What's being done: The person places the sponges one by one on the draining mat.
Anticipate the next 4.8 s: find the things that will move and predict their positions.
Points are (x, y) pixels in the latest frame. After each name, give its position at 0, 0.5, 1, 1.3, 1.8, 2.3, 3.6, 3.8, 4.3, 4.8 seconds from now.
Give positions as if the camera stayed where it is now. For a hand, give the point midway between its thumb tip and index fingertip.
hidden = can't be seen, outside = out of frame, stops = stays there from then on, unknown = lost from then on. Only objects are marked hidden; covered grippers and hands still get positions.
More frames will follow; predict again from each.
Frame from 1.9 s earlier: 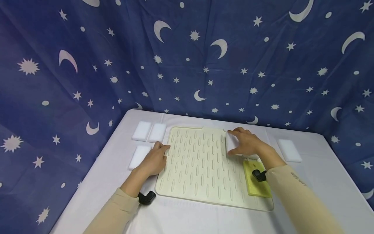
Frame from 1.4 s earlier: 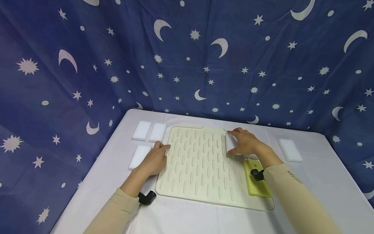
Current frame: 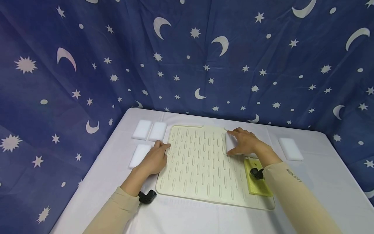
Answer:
right hand: (227, 142) (227, 142) (227, 142) (229, 141) (236, 140) (252, 140) (274, 146) (277, 148) (281, 151) (282, 150)

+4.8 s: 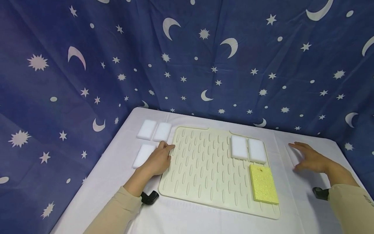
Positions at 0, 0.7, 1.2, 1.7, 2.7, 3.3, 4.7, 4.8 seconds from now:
white rectangular sponge: (296, 155) (296, 155) (295, 155) (295, 155) (285, 155) (276, 158) (254, 167) (252, 169)
right hand: (289, 156) (289, 157) (290, 156) (289, 155) (278, 154) (270, 158) (247, 167) (245, 167)

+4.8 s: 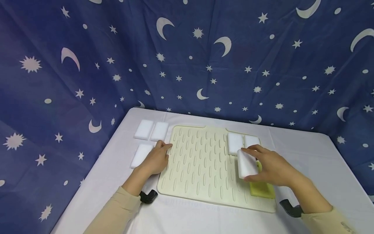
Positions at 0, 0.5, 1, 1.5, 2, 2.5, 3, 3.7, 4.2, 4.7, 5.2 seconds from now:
white rectangular sponge: (248, 164) (241, 168) (238, 170) stops
right hand: (242, 164) (236, 167) (232, 170) (231, 171) (231, 171) (233, 167) (239, 160) (251, 152) (257, 152) (263, 151) (267, 154)

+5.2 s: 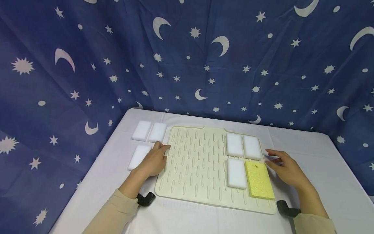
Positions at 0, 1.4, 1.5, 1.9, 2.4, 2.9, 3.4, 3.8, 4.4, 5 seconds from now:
left hand: (168, 150) (168, 150) (167, 150) (167, 150) (162, 149) (153, 152) (148, 156) (148, 160) (146, 160) (148, 158)

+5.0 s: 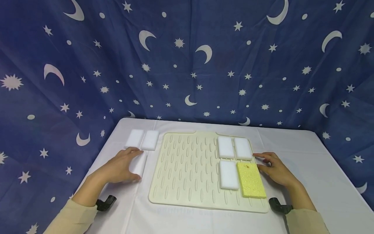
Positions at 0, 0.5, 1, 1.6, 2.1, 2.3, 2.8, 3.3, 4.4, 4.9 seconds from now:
white rectangular sponge: (137, 164) (144, 161) (153, 158) (165, 155) (174, 152) (180, 151) (189, 149) (196, 148) (206, 146) (206, 146)
left hand: (141, 165) (147, 162) (158, 158) (169, 154) (179, 152) (185, 151) (194, 149) (199, 147) (209, 146) (209, 145)

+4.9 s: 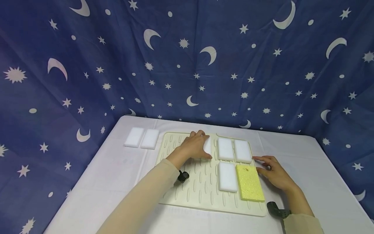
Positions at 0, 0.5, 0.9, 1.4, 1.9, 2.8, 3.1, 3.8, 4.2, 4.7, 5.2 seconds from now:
left hand: (210, 146) (211, 147) (212, 147) (209, 146) (205, 147) (190, 144) (184, 143) (173, 138) (165, 137) (158, 137) (157, 139)

